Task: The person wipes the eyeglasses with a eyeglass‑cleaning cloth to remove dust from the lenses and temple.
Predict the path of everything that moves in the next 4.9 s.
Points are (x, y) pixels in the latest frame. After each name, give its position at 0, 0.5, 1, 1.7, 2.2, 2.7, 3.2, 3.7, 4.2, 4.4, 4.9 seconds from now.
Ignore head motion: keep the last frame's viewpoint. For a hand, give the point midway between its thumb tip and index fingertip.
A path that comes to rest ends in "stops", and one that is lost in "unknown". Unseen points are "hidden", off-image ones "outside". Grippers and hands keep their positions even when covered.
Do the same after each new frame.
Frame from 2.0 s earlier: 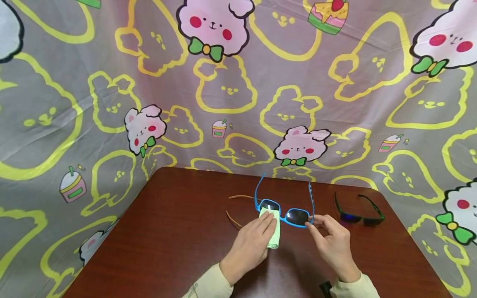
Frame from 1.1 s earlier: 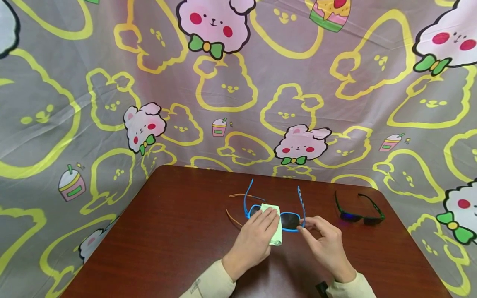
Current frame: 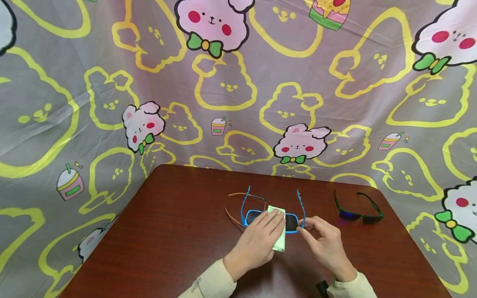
blue-framed sunglasses: (275, 218) (275, 218) (269, 218) (272, 217) (282, 212) (285, 214) (278, 219) (277, 218) stops
light green cleaning cloth: (279, 228) (281, 230) (285, 232) (289, 235) (279, 234) (246, 202) (248, 200) (252, 199) (254, 204) stops
left hand: (279, 231) (281, 235) (287, 237) (291, 238) (280, 231) (245, 199) (247, 197) (251, 199) (251, 200) (252, 200) (254, 204)
right hand: (299, 228) (299, 228) (298, 227) (299, 228) (306, 222) (311, 221) (304, 225) (303, 223) stops

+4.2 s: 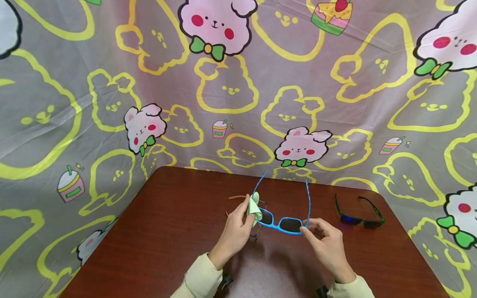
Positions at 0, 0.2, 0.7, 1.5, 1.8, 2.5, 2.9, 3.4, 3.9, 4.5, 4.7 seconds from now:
blue-framed sunglasses: (277, 222) (277, 222) (275, 223) (269, 228) (268, 228) (266, 235) (266, 235) (267, 238) (275, 237) (281, 241) (283, 245)
light green cleaning cloth: (255, 208) (255, 208) (254, 208) (248, 205) (248, 205) (244, 201) (243, 199) (240, 193) (234, 189) (260, 206) (270, 215)
left hand: (252, 203) (253, 204) (255, 207) (247, 207) (247, 205) (243, 201) (242, 199) (238, 193) (231, 188) (256, 206) (267, 214)
right hand: (302, 227) (302, 228) (301, 229) (293, 231) (291, 231) (288, 236) (288, 236) (287, 238) (294, 229) stops

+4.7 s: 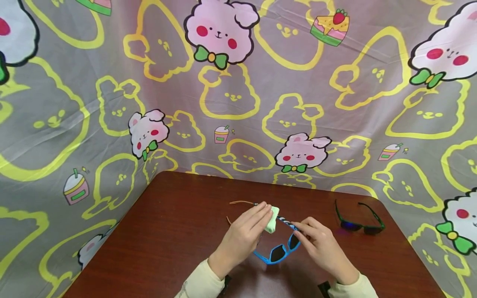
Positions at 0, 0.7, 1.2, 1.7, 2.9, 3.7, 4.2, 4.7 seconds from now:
blue-framed sunglasses: (284, 249) (285, 252) (288, 255) (289, 259) (288, 267) (291, 266) (292, 267) (294, 269)
light green cleaning cloth: (271, 219) (276, 223) (276, 233) (276, 235) (280, 234) (271, 232) (266, 228) (261, 230)
left hand: (268, 218) (273, 228) (278, 232) (281, 234) (281, 232) (272, 229) (269, 226) (264, 224)
right hand: (293, 230) (289, 232) (288, 233) (286, 235) (285, 239) (289, 241) (293, 240) (296, 240)

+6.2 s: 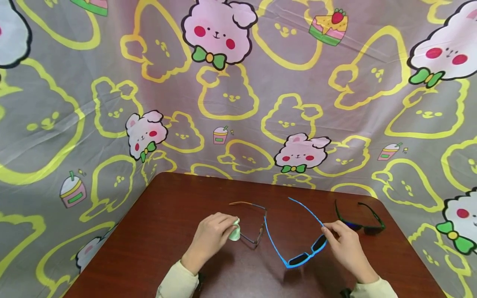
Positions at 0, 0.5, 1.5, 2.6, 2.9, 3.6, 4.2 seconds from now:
blue-framed sunglasses: (307, 250) (312, 231) (310, 216) stops
light green cleaning cloth: (234, 231) (228, 229) (225, 224) stops
left hand: (238, 225) (230, 222) (226, 219) stops
right hand: (322, 229) (334, 218) (329, 214) (327, 216) (326, 213) (277, 210) (267, 208)

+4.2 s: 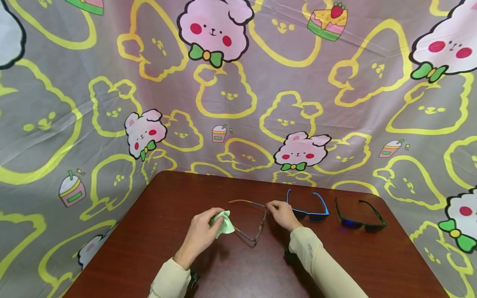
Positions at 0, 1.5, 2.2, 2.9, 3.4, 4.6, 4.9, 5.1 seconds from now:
light green cleaning cloth: (224, 223) (222, 224) (222, 224) (222, 222) (230, 220) (241, 221) stops
clear eyeglasses with orange temples: (259, 223) (255, 237) (260, 246) (267, 240) (278, 221) (271, 221) stops
left hand: (224, 216) (222, 217) (223, 217) (221, 215) (230, 213) (242, 213) stops
right hand: (267, 206) (271, 225) (276, 236) (287, 234) (300, 220) (296, 219) (296, 223) (295, 223)

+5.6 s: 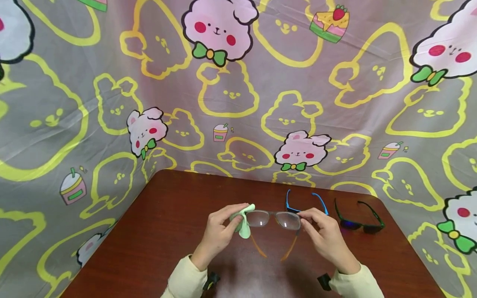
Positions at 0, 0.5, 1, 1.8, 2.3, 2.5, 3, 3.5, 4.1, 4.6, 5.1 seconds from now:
light green cleaning cloth: (244, 220) (251, 226) (254, 219) (262, 226) (266, 229) (263, 227) (260, 226) (270, 223) (285, 227) (283, 223) (287, 225)
clear eyeglasses with orange temples: (272, 219) (273, 220) (270, 219) (277, 222) (276, 226) (275, 226) (275, 225) (281, 225) (272, 227) (275, 225) (271, 226)
left hand: (245, 212) (251, 220) (252, 219) (260, 224) (266, 232) (261, 230) (259, 227) (274, 229) (289, 236) (284, 233) (287, 235)

